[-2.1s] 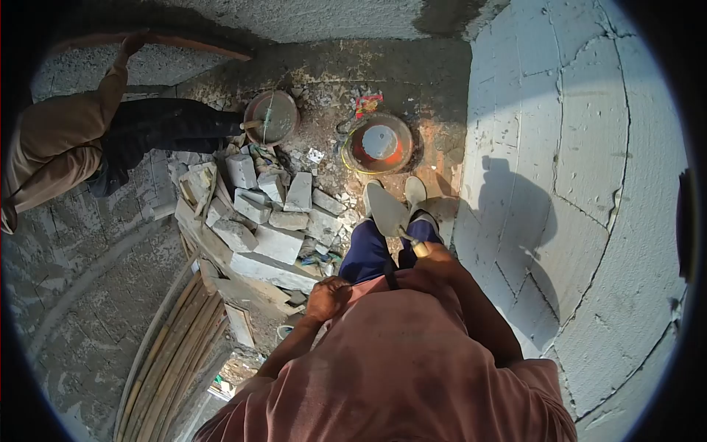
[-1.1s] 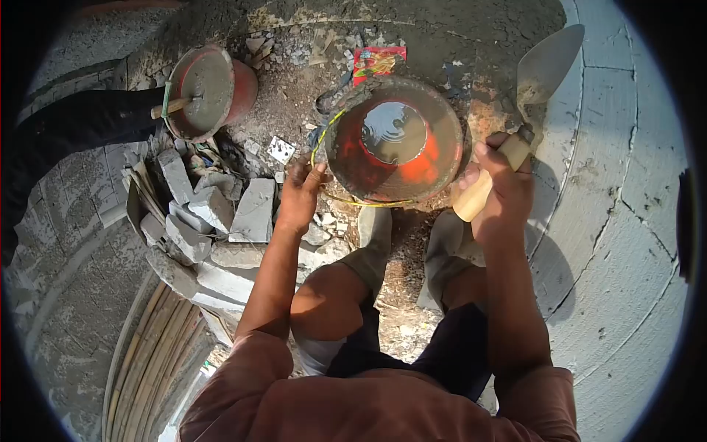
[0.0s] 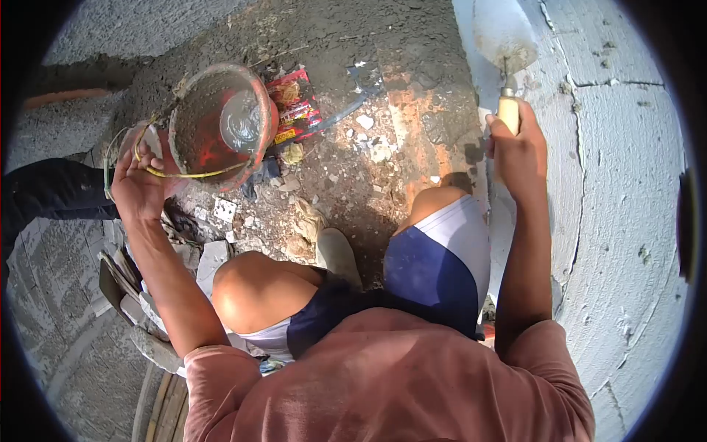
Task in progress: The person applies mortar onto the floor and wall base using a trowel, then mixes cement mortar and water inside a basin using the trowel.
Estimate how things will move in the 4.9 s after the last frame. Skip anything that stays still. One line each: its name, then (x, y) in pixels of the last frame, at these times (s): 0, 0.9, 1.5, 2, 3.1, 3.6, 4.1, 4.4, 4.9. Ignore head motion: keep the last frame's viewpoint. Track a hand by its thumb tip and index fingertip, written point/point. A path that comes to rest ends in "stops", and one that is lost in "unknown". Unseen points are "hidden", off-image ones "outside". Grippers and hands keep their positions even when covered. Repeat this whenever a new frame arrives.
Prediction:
steel trowel with wooden handle: (507, 69) (451, 181) (397, 127) (421, 157) (257, 94) (194, 62) (388, 108) (396, 81) (403, 89)
left hand: (129, 155)/(141, 139) (321, 197)/(289, 123) (324, 214)/(291, 143) (328, 210)/(302, 146) (423, 326)/(427, 316) (408, 347)/(430, 335) (368, 325)/(368, 304) (363, 288)/(368, 246) (361, 241)/(356, 202)
right hand: (493, 119)/(498, 109) (465, 235)/(463, 225) (403, 144)/(402, 148) (432, 184)/(434, 185) (294, 105)/(301, 87) (211, 42)/(222, 25) (400, 116)/(401, 123) (396, 77)/(398, 86) (413, 105)/(422, 103)

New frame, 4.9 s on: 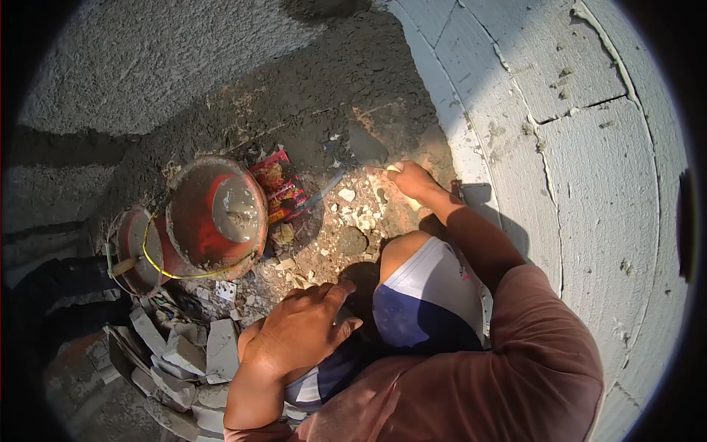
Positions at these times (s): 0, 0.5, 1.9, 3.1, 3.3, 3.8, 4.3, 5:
steel trowel with wooden handle: (378, 157) (415, 119) (438, 226) (271, 125) (259, 149) (309, 108) (282, 96) (229, 119)
left hand: (355, 322)/(347, 288) (344, 345)/(333, 310) (348, 354)/(346, 321) (369, 387)/(376, 361) (366, 381)/(376, 352) (376, 360)/(379, 324) (372, 370)/(382, 343) (350, 388)/(354, 359)
right hand: (389, 172)/(398, 166) (420, 138)/(430, 137) (445, 217)/(448, 219) (275, 133)/(289, 138) (262, 160)/(272, 166) (305, 110)/(314, 114) (294, 110)/(301, 99) (255, 127)/(261, 119)

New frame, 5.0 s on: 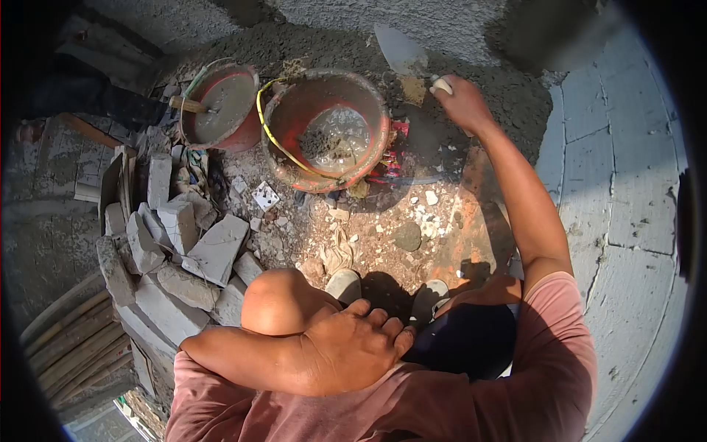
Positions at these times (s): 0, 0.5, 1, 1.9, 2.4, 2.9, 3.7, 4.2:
steel trowel with wooden handle: (416, 66) (459, 124) (431, 85) (479, 104) (366, 99) (451, 136) (484, 148) (497, 192)
left hand: (382, 354)/(401, 328) (386, 353)/(412, 322) (398, 344)/(415, 310) (384, 346)/(406, 317) (378, 357)/(390, 338) (371, 367)/(394, 332) (394, 341)/(402, 304) (382, 316)/(391, 274)
right hand: (433, 90)/(438, 89) (459, 125)/(460, 135) (429, 92)/(426, 98) (476, 118)/(482, 122) (404, 116)/(408, 101) (458, 150)/(459, 159) (492, 155)/(488, 161) (496, 208)/(499, 212)

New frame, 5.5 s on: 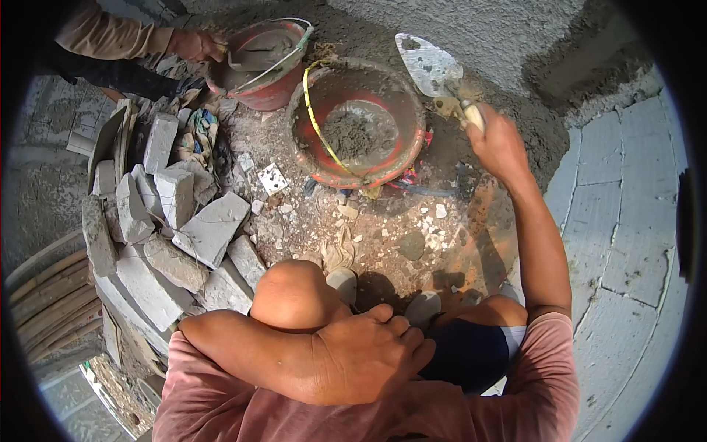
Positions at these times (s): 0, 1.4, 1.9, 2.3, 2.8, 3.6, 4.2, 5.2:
steel trowel with wooden handle: (446, 86) (507, 183) (524, 173) (524, 157) (459, 70) (533, 199) (546, 158) (547, 138)
left hand: (398, 372)/(417, 341) (422, 341)/(432, 303) (416, 340)/(430, 300) (408, 357)/(425, 320) (399, 383)/(424, 353) (415, 351)/(426, 311) (424, 321)/(433, 286) (415, 354)/(430, 317)
right hand: (470, 125)/(476, 114) (503, 199)/(499, 201) (521, 181)/(523, 186) (520, 186)/(524, 183) (487, 112)/(495, 102) (530, 207)/(529, 214) (543, 165)/(545, 173) (539, 165)/(537, 160)

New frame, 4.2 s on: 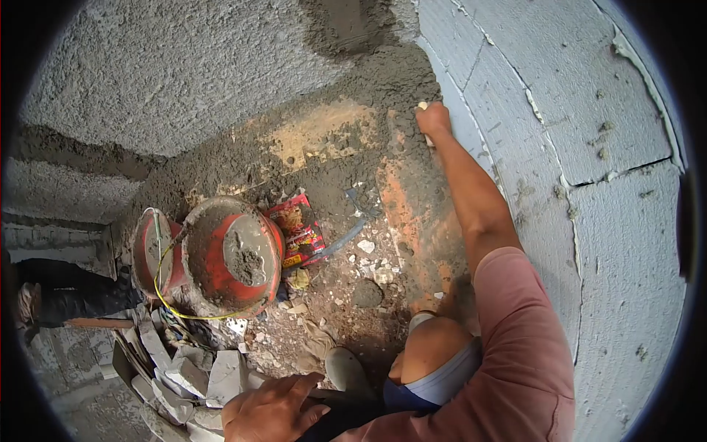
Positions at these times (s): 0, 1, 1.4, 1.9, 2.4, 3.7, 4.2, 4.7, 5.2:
steel trowel with wooden handle: (415, 99) (341, 118) (196, 226) (280, 205) (347, 176) (405, 184) (422, 182) (411, 140) (263, 196)
left hand: (321, 412)/(316, 379) (327, 439)/(323, 408) outside outside outside/(335, 414) outside/(337, 421) outside/(340, 425) outside/(337, 435) outside
right hand: (417, 109)/(430, 111) (357, 157)/(361, 146) (235, 230)/(234, 213) (285, 207)/(292, 214) (360, 174)/(353, 190) (416, 197)/(427, 197) (429, 186)/(438, 193) (414, 154)/(431, 153) (290, 213)/(302, 197)

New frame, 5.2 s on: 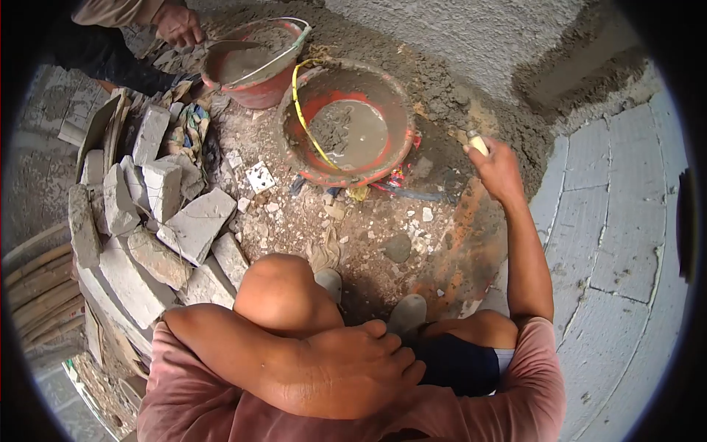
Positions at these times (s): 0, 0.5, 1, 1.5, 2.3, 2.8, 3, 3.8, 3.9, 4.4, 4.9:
steel trowel with wooden handle: (455, 119) (481, 140) (521, 200) (541, 172) (412, 80) (485, 132) (483, 120) (502, 119) (489, 115) (490, 142) (526, 175)
left hand: (387, 385)/(396, 367) (380, 368)/(394, 347) (410, 331)/(426, 295) (419, 343)/(419, 308) (394, 395)/(400, 378) (418, 381)/(438, 354) (434, 362)/(453, 336) (440, 346)/(458, 323) (441, 344)/(456, 320) (433, 350)/(447, 328) (416, 346)/(438, 320)
right hand: (468, 149)/(475, 148) (487, 172)/(489, 175) (516, 209)/(514, 217) (530, 184)/(532, 191) (451, 108)/(454, 102) (480, 141)/(477, 147) (480, 124)/(477, 130) (501, 119)/(493, 121) (494, 117)/(488, 120) (491, 148)/(483, 154) (522, 181)/(524, 191)

